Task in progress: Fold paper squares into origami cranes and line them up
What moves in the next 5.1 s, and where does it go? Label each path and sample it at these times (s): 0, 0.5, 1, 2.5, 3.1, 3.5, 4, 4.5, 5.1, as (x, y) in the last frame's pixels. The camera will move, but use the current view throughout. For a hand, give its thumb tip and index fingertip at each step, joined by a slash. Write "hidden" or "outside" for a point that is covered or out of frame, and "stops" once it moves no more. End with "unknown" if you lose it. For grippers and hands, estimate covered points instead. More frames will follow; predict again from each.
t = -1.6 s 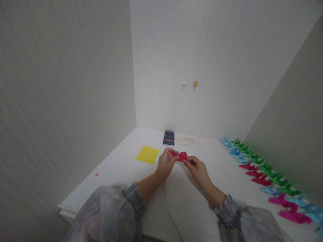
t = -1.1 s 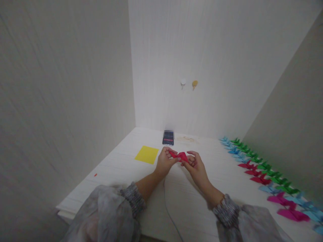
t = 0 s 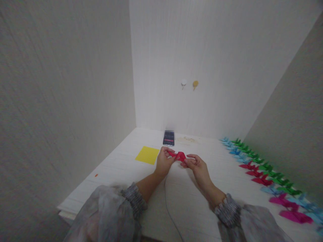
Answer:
left hand: (179, 156)/(171, 151) (177, 155)/(170, 150) (179, 160)/(174, 154) (179, 161)/(178, 152) (178, 158)/(176, 151) stops
right hand: (185, 159)/(188, 157) (188, 158)/(188, 155) (181, 162)/(185, 156) (184, 161)/(183, 159) (183, 162)/(182, 159) (183, 165)/(177, 157) (184, 157)/(184, 161) (182, 159)/(181, 163) (182, 159)/(183, 162)

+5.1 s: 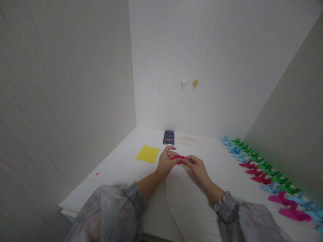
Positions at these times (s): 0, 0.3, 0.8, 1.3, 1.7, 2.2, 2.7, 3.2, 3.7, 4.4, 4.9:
red origami paper: (179, 159) (181, 162) (180, 162) (181, 165) (182, 169) (182, 169) (182, 169) (180, 169) (182, 168) (183, 166) (182, 168)
left hand: (182, 159)/(175, 150) (184, 162)/(181, 155) (183, 162)/(182, 158) (185, 164)/(183, 159) (186, 165)/(185, 162) (186, 168)/(186, 165) (186, 168)/(186, 165) (186, 165)/(184, 165) (186, 168)/(182, 161) (187, 166)/(181, 158) (185, 165)/(180, 159)
right hand: (183, 159)/(184, 161) (183, 161)/(183, 160) (185, 160)/(184, 160) (189, 158)/(186, 159) (189, 162)/(188, 162) (190, 162)/(188, 163) (192, 160)/(191, 163) (187, 162)/(186, 165) (189, 161)/(189, 165) (187, 160)/(188, 164) (183, 164)/(182, 167)

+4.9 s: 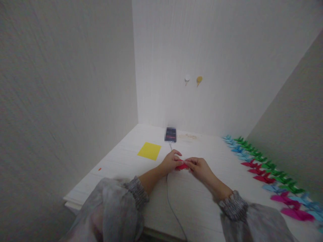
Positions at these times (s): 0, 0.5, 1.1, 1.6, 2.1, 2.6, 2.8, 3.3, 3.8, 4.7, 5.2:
right hand: (185, 162)/(184, 164) (188, 159)/(190, 166) (184, 162)/(185, 165) (186, 166)/(186, 164) (185, 164)/(185, 167) (186, 161)/(187, 164) (187, 162)/(189, 163) (187, 162)/(190, 164) (187, 163)/(190, 157) (188, 162)/(190, 155) (184, 161)/(185, 160)

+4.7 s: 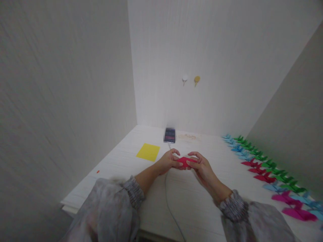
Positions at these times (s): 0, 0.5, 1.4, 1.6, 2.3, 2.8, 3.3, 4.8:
left hand: (184, 165)/(179, 155) (182, 164)/(178, 153) (182, 160)/(178, 149) (183, 163)/(180, 151) (184, 165)/(185, 158) stops
right hand: (187, 161)/(189, 155) (184, 161)/(184, 160) (184, 165)/(183, 157) (185, 168)/(182, 164) (187, 164)/(187, 162) (186, 164)/(186, 162) (186, 161)/(186, 164) (185, 159)/(186, 162)

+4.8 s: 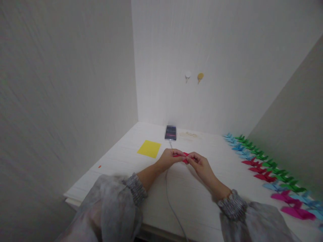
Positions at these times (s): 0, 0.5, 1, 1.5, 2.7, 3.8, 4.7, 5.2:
left hand: (186, 159)/(186, 156) (186, 160)/(185, 156) (185, 161)/(185, 156) (186, 162)/(185, 158) (185, 165)/(185, 160) (180, 148)/(179, 152) (184, 162)/(181, 153) (185, 164)/(181, 154)
right hand: (186, 157)/(187, 160) (186, 158)/(188, 160) (187, 158)/(191, 152) (188, 159)/(191, 152) (189, 166)/(186, 155) (190, 159)/(187, 160) (187, 164)/(184, 165) (186, 161)/(188, 165)

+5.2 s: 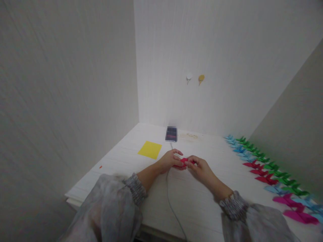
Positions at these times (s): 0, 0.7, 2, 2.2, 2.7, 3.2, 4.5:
right hand: (186, 162)/(189, 166) (187, 161)/(189, 162) (188, 161)/(193, 156) (187, 161)/(192, 156) (188, 162)/(191, 155) (186, 162)/(185, 161) (187, 165)/(185, 165)

